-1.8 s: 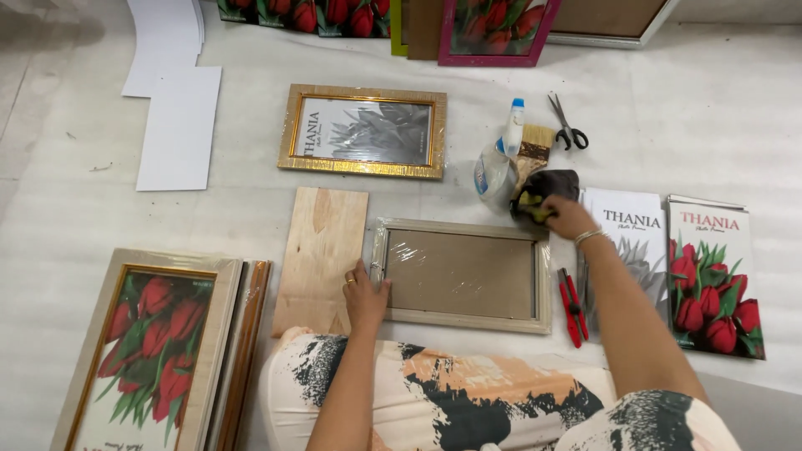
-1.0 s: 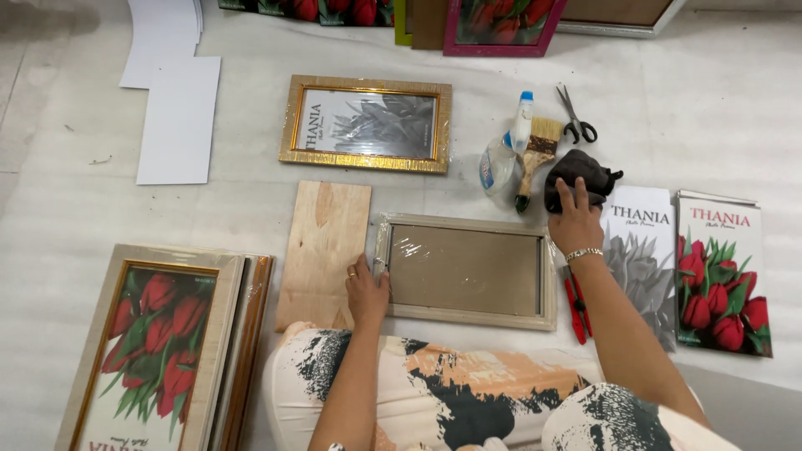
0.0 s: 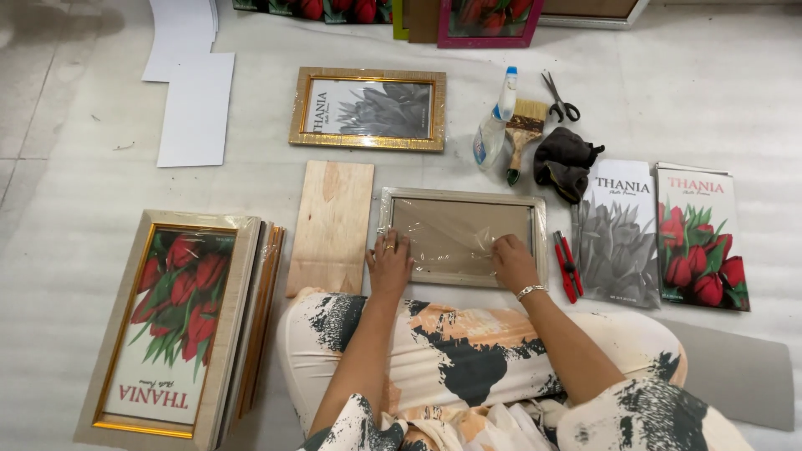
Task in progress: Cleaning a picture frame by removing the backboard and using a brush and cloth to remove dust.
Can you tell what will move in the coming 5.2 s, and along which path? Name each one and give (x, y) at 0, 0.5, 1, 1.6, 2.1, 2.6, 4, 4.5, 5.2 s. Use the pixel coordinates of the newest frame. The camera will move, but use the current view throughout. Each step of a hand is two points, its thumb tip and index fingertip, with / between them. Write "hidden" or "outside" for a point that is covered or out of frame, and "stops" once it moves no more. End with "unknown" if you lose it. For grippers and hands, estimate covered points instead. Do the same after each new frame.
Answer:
brown backboard: (461, 238) (461, 238) (461, 238) (457, 239) (458, 239) (462, 235) (704, 236) stops
clear plastic wrap: (449, 248) (422, 239) (341, 229) stops
left hand: (411, 261)/(407, 238) (431, 258)/(435, 247) (320, 258)/(299, 226) (405, 269)/(402, 251) (405, 268)/(399, 250) (403, 264)/(400, 243) (395, 258)/(390, 235) (390, 259)/(380, 237) (391, 258)/(380, 242)
right hand: (496, 255)/(495, 250) (435, 266)/(434, 250) (543, 266)/(538, 258) (520, 260)/(518, 255) (525, 256)/(522, 247) (528, 245)/(527, 233) (733, 285)/(754, 290) (521, 265)/(537, 242) (538, 261)/(547, 241)

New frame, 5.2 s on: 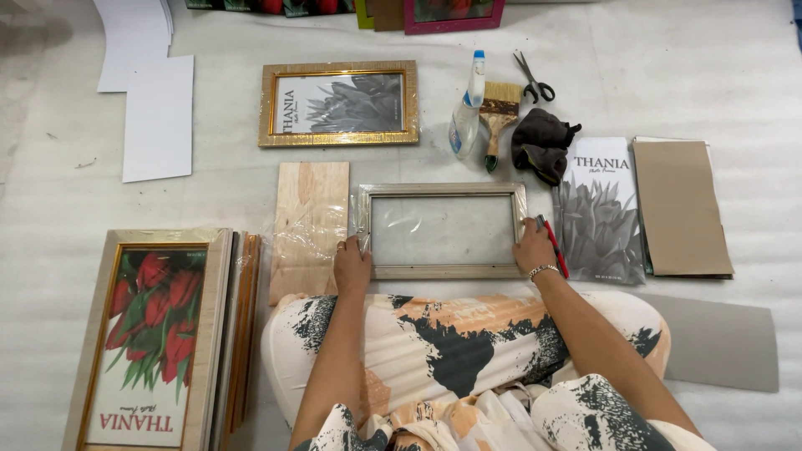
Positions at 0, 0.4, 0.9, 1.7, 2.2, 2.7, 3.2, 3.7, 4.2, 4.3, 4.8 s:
wide paintbrush: (499, 115) (499, 115) (498, 114) (535, 214) (528, 244) (524, 216) (553, 206) (560, 182) stops
left hand: (368, 255)/(356, 239) (368, 256)/(354, 240) (370, 255)/(356, 238) (370, 255)/(356, 238) (372, 255)/(357, 239) (372, 256)/(358, 239) (388, 241)/(387, 226) (500, 220)/(503, 197) (495, 212)/(495, 206) (493, 207)/(494, 204) (499, 195)/(498, 200)
right hand: (518, 244)/(526, 223) (526, 212)/(525, 204) (480, 154)/(493, 156) (531, 213)/(541, 205) (513, 251)/(509, 242) (510, 218)/(525, 213) (544, 200)/(552, 186) (564, 176)/(570, 165) stops

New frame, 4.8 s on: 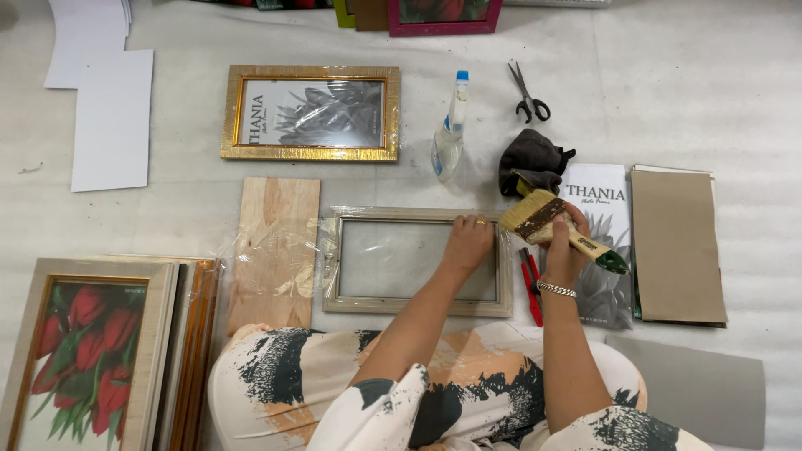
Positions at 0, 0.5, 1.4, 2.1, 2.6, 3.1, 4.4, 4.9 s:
wide paintbrush: (556, 225) (557, 231) (506, 266) (478, 261) (464, 268) (418, 281) (364, 216) (364, 218)
left hand: (487, 227)/(486, 232) (462, 205)/(462, 202) (321, 268)/(291, 264) (330, 269)/(294, 263) (334, 273)/(293, 263) (338, 276)/(295, 264) (327, 272)/(296, 262) (327, 271)/(296, 262)
right hand: (560, 213)/(568, 202) (546, 215)/(575, 197) (501, 268)/(507, 261) (468, 265)/(473, 256) (456, 280)/(446, 260) (411, 298)/(401, 283) (356, 227)/(348, 209) (346, 219)/(356, 198)

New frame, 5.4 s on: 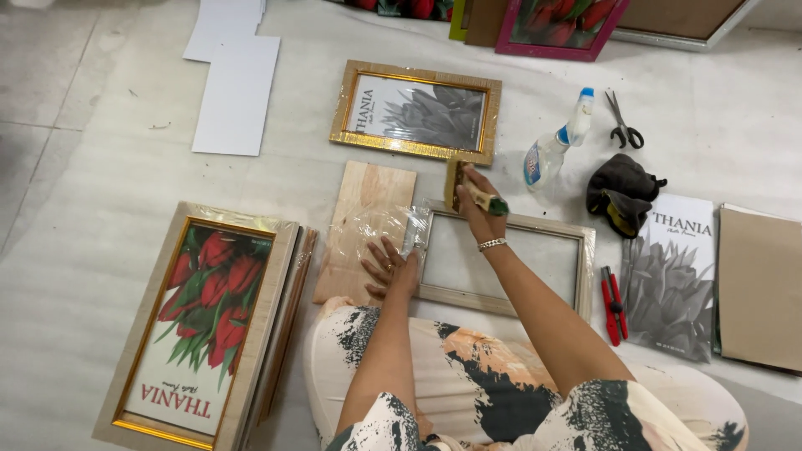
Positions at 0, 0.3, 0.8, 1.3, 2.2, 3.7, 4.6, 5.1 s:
wide paintbrush: (469, 189) (458, 220) (604, 242) (464, 235) (480, 250) (524, 276) (610, 289) (609, 270)
left hand: (413, 251)/(382, 240) (414, 251)/(383, 240) (413, 254)/(382, 241) (413, 252)/(383, 240) (413, 249)/(383, 236) (439, 265)/(382, 236) (417, 255)/(364, 227) (389, 242)/(368, 226)
right hand: (457, 183)/(464, 165) (448, 216)/(452, 203) (594, 244)/(603, 230) (453, 229)/(459, 213) (471, 241)/(485, 223) (517, 283)/(511, 256) (600, 288)/(607, 265) (613, 262)/(624, 266)

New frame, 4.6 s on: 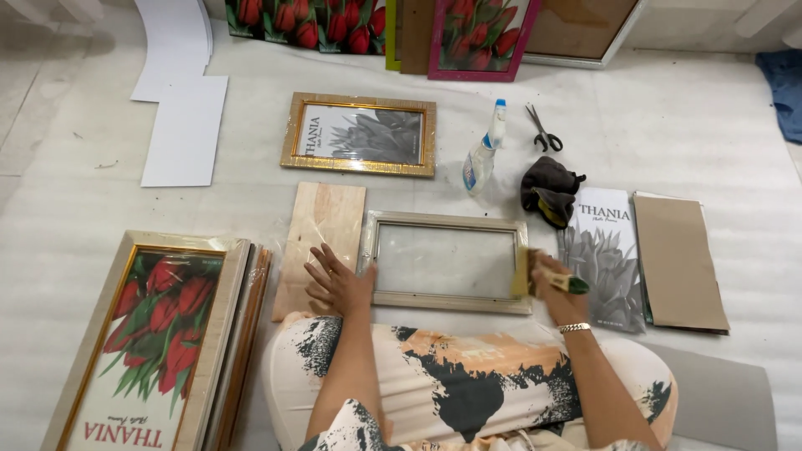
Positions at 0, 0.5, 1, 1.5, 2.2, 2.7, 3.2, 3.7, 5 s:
silver-beige picture frame: (446, 262) (446, 262) (449, 257) (452, 261) (455, 269) (455, 274) (455, 281) stops
wide paintbrush: (543, 276) (546, 264) (530, 271) (532, 276) (543, 220) (535, 232) (499, 227) (469, 225) (407, 272)
left hand: (375, 267)/(322, 244) (346, 256)/(325, 242) (377, 286)/(359, 274) (379, 288)/(364, 271) (408, 321)/(367, 262) (408, 325)/(361, 272) (404, 329)/(361, 276) stops
right hand: (534, 275)/(538, 255) (546, 255)/(559, 260) (530, 263)/(551, 271) (529, 265)/(549, 271) (526, 233)/(536, 223) (512, 244)/(521, 231) (483, 239)/(491, 225) (456, 239)/(464, 234) (395, 276)/(414, 274)

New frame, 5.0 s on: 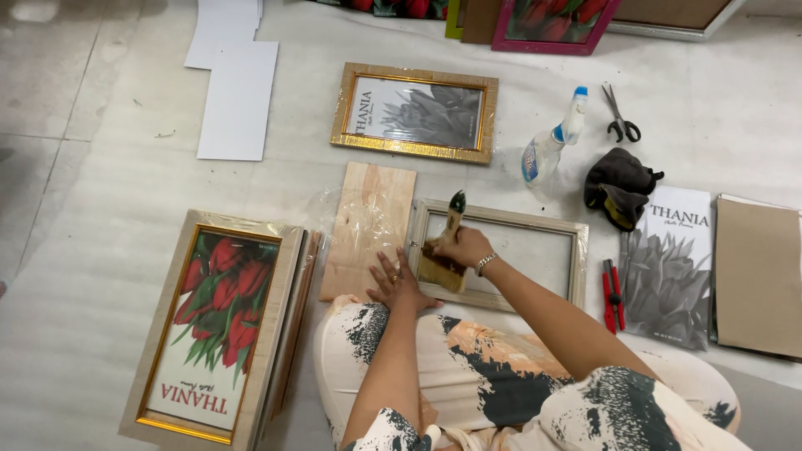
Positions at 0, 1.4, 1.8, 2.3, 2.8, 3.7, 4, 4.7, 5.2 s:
wide paintbrush: (446, 247) (476, 211) (623, 241) (587, 266) (565, 251) (550, 265) (581, 271) (510, 253) (478, 256)
right hand: (433, 251)/(453, 248) (465, 214)/(480, 213) (599, 232)/(618, 240) (586, 251)/(598, 260) (556, 247)/(575, 248) (545, 273)/(548, 248) (573, 273)/(585, 258) (507, 250)/(517, 239) (472, 263)/(481, 247)

